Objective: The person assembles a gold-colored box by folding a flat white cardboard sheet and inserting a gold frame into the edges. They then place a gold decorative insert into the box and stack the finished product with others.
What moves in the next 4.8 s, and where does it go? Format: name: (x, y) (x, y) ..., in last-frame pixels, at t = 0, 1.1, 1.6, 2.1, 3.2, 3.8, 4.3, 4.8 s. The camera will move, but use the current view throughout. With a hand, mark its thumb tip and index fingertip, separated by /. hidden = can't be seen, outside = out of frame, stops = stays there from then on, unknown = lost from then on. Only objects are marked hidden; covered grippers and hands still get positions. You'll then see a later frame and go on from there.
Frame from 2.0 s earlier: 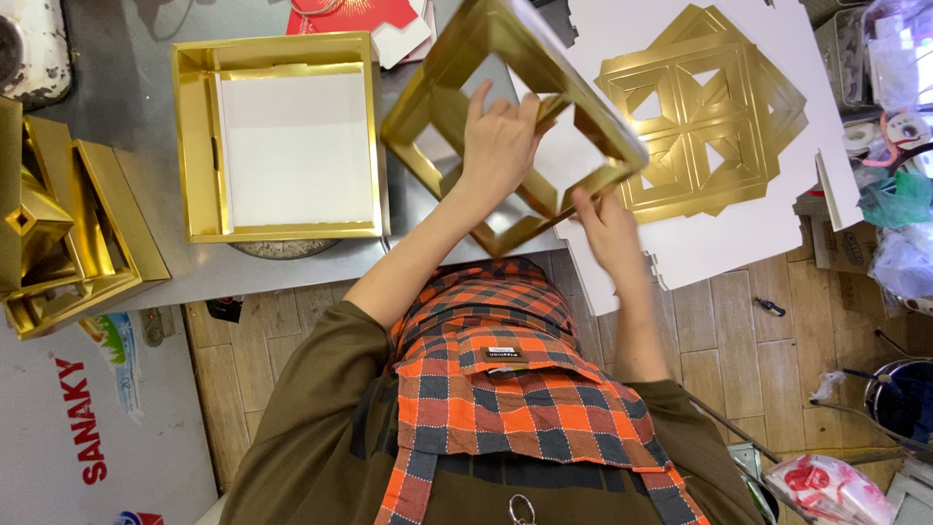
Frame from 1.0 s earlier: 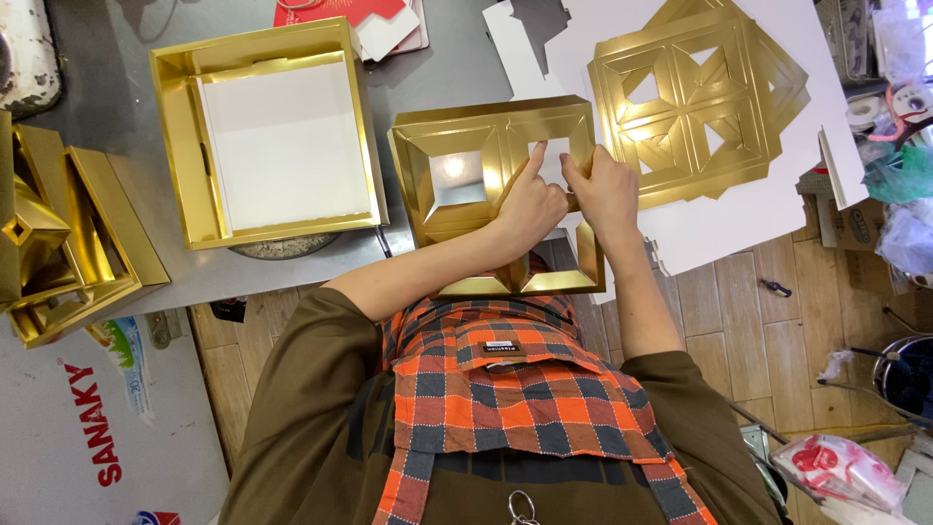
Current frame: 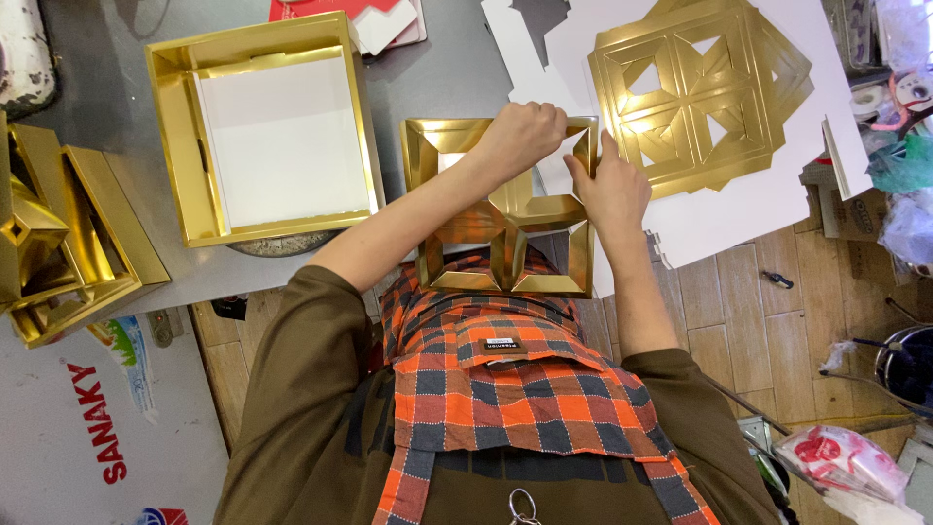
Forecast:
gold four-window divider insert: (503, 209) (497, 218) (544, 150) (520, 123) (541, 175) (530, 195) (517, 206) (518, 200)
left hand: (542, 127)/(539, 127) (549, 135)/(540, 136) (560, 146)/(509, 128) (532, 112)/(515, 104) (560, 190)/(555, 170) (560, 201)/(559, 196) (544, 119)/(549, 111) (500, 216)/(540, 190)
right hand: (568, 159)/(605, 138) (571, 149)/(575, 145) (624, 158)/(643, 127) (576, 165)/(593, 151) (593, 182)/(609, 176) (618, 144)/(619, 140) (605, 153)/(612, 151) (607, 131)/(617, 140)

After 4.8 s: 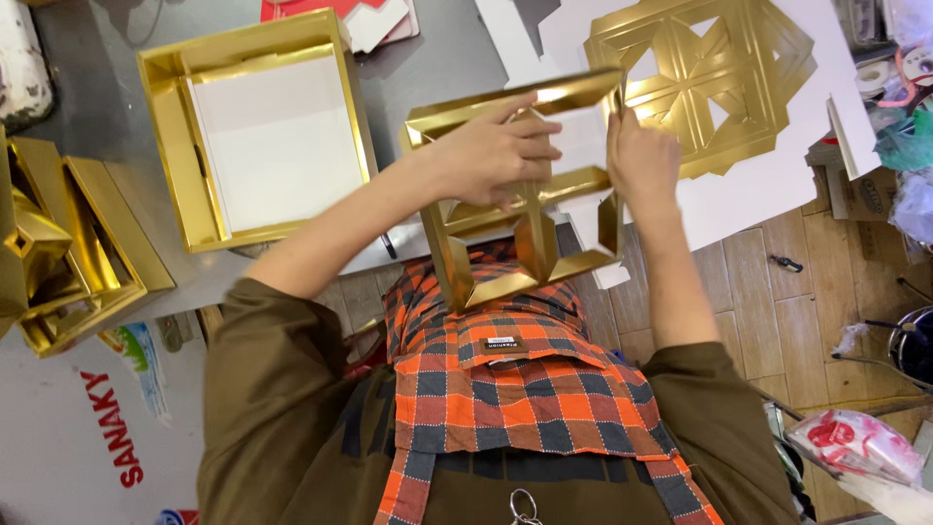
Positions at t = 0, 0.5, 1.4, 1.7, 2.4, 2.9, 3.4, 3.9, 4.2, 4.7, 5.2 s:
gold four-window divider insert: (522, 190) (525, 159) (518, 119) (434, 135) (305, 137) (339, 146) (341, 148) (335, 146) (106, 5) hidden hidden
gold square box tray: (262, 131) (262, 131) (262, 131) (262, 131) (262, 131) (262, 131) (282, 156) (264, 170) outside outside outside
left hand: (505, 206)/(544, 178) (512, 148)/(505, 138) (463, 148)/(468, 85) (377, 154)/(367, 140) (307, 247)/(280, 215) (329, 246)/(311, 196) (372, 219)/(337, 148) (269, 220)/(232, 185) (215, 279)/(183, 256) (67, 412)/(9, 420) outside
right hand: (609, 117)/(619, 126) (559, 65)/(584, 58) (533, 142)/(554, 136) (449, 154)/(458, 126) (319, 146)/(291, 112) (366, 161)/(327, 124) (404, 143)/(405, 86) (457, 201)/(463, 165) (279, 95)/(271, 46) outside outside

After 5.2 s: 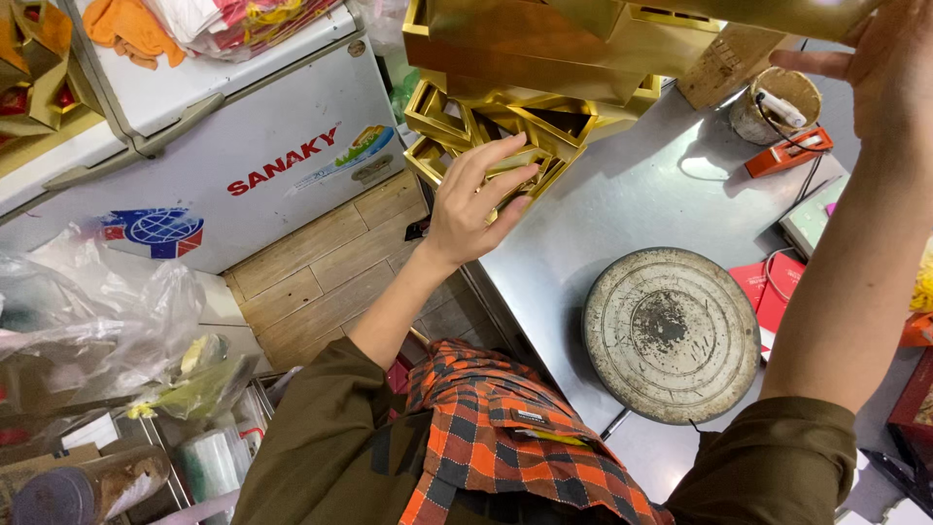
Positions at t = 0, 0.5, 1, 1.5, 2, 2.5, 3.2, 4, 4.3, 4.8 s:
white and gold cardboard box blank: hidden hidden hidden (819, 432) (802, 491) (807, 492) (790, 501) (781, 484) (809, 516) outside
left hand: (528, 197)/(531, 167) (593, 253)/(603, 234) (690, 385)/(703, 371) (735, 510)/(746, 497) (741, 497)/(733, 455) (763, 504)/(750, 469) (764, 486)/(755, 482) (737, 457)/(733, 467) (764, 465)/(747, 443) (781, 487)/(773, 480)
right hand: outside (881, 224)/(840, 195) (849, 483)/(839, 463) (790, 504)/(827, 511) (756, 524)/outside (749, 523)/outside (747, 524)/outside (750, 507)/(790, 510) outside outside/(823, 516)

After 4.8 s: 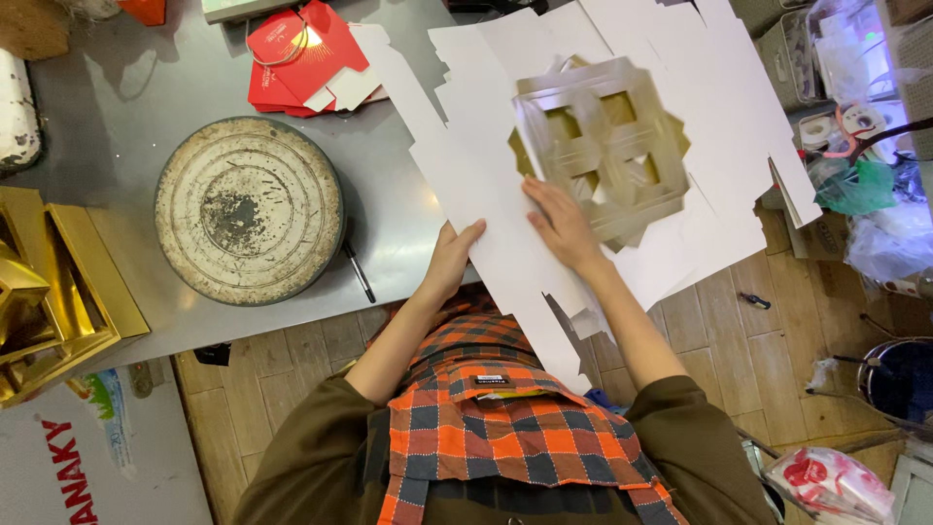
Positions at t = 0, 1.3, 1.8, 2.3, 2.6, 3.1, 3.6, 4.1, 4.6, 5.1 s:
white and gold cardboard box blank: (503, 190) (239, 249) (230, 241) (200, 235) (213, 207) (214, 192) (199, 198) (226, 212) (213, 229) (195, 235)
white die-cut cardboard sheet: (620, 160) (486, 199) stops
stack of flat gold insert sheets: (601, 149) (409, 238) stops
left hand: (480, 222)/(487, 214) (356, 410)/(347, 371) (309, 365)/(293, 299) (236, 286)/(264, 276) (220, 238)/(236, 240) (273, 249)/(234, 213) (277, 288)/(226, 229) (265, 280)/(250, 260) (280, 305)/(246, 270) (266, 302)/(232, 276)
right hand: (530, 213)/(527, 186) (354, 348)/(332, 303) (379, 364)/(326, 308) (319, 252)/(286, 238) (267, 256)/(243, 213) (279, 243)/(268, 205) (302, 277)/(274, 213) (310, 269)/(289, 255) (318, 286)/(291, 231) (301, 284)/(277, 242)

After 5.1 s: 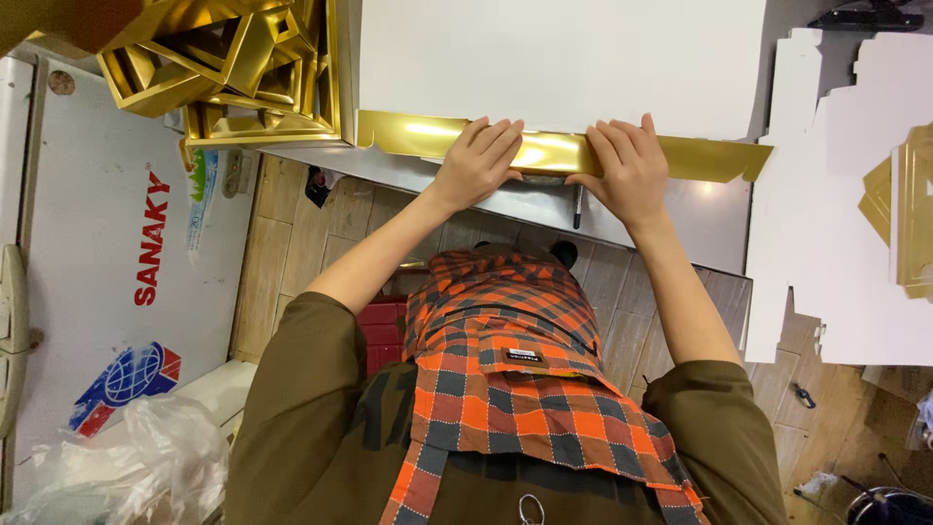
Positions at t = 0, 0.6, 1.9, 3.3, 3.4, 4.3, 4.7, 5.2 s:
white and gold cardboard box blank: (561, 76) (560, 72) (575, 46) (584, 110) (580, 102) (573, 73) (576, 89) (577, 96)
left hand: (518, 177)/(518, 135) (527, 180)/(519, 155) (506, 45)/(497, 4) (470, 185)/(484, 168) (463, 176)/(480, 165) (533, 160)/(552, 75) (527, 144)/(528, 140) (525, 190)/(533, 155)
right hand: (567, 180)/(592, 127) (575, 184)/(590, 149) (536, 107)/(579, 55) (644, 221)/(624, 202) (651, 214)/(626, 196) (571, 168)/(602, 87) (591, 160)/(592, 155) (567, 201)/(581, 168)

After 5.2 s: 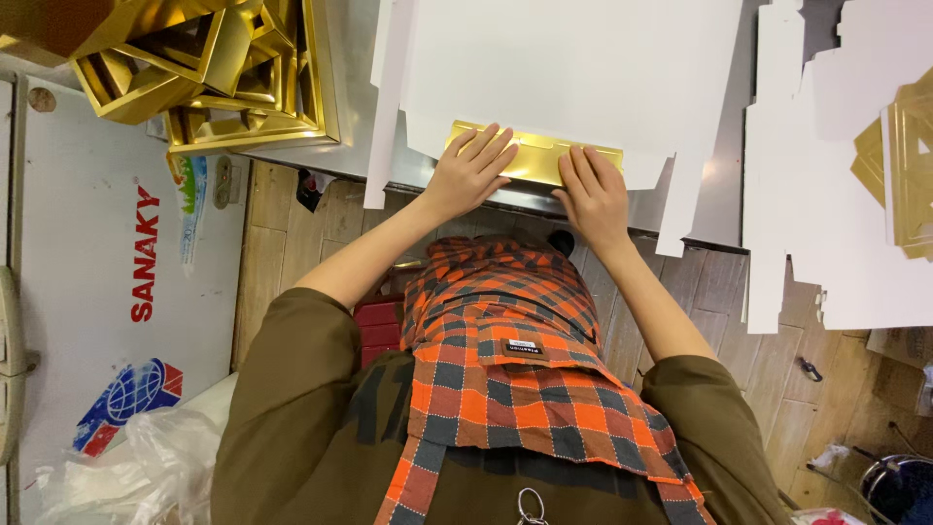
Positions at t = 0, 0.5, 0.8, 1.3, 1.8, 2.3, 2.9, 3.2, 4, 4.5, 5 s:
white and gold cardboard box blank: (554, 85) (549, 88) (547, 92) (547, 96) (548, 75) (552, 78) (554, 79) (555, 68) (566, 71) (572, 62) (590, 117)
left hand: (509, 182)/(514, 146) (509, 188)/(518, 148) (508, 191)/(510, 161) (510, 194)/(509, 173) (521, 130)/(528, 106) (513, 141)/(532, 125) (513, 151)/(513, 143) (541, 116)/(523, 89) outside/(458, 3) (575, 210)/(585, 153) (510, 228)/(512, 190)
right hand: (552, 191)/(562, 157) (556, 197)/(573, 146) (556, 197)/(575, 160) (563, 193)/(567, 167) (559, 159)/(566, 112) (566, 149)/(563, 123) (560, 165)/(568, 152) (549, 121)/(578, 105) (520, 127)/(556, 66) (545, 89)/(558, 97) (656, 177)/(617, 152)

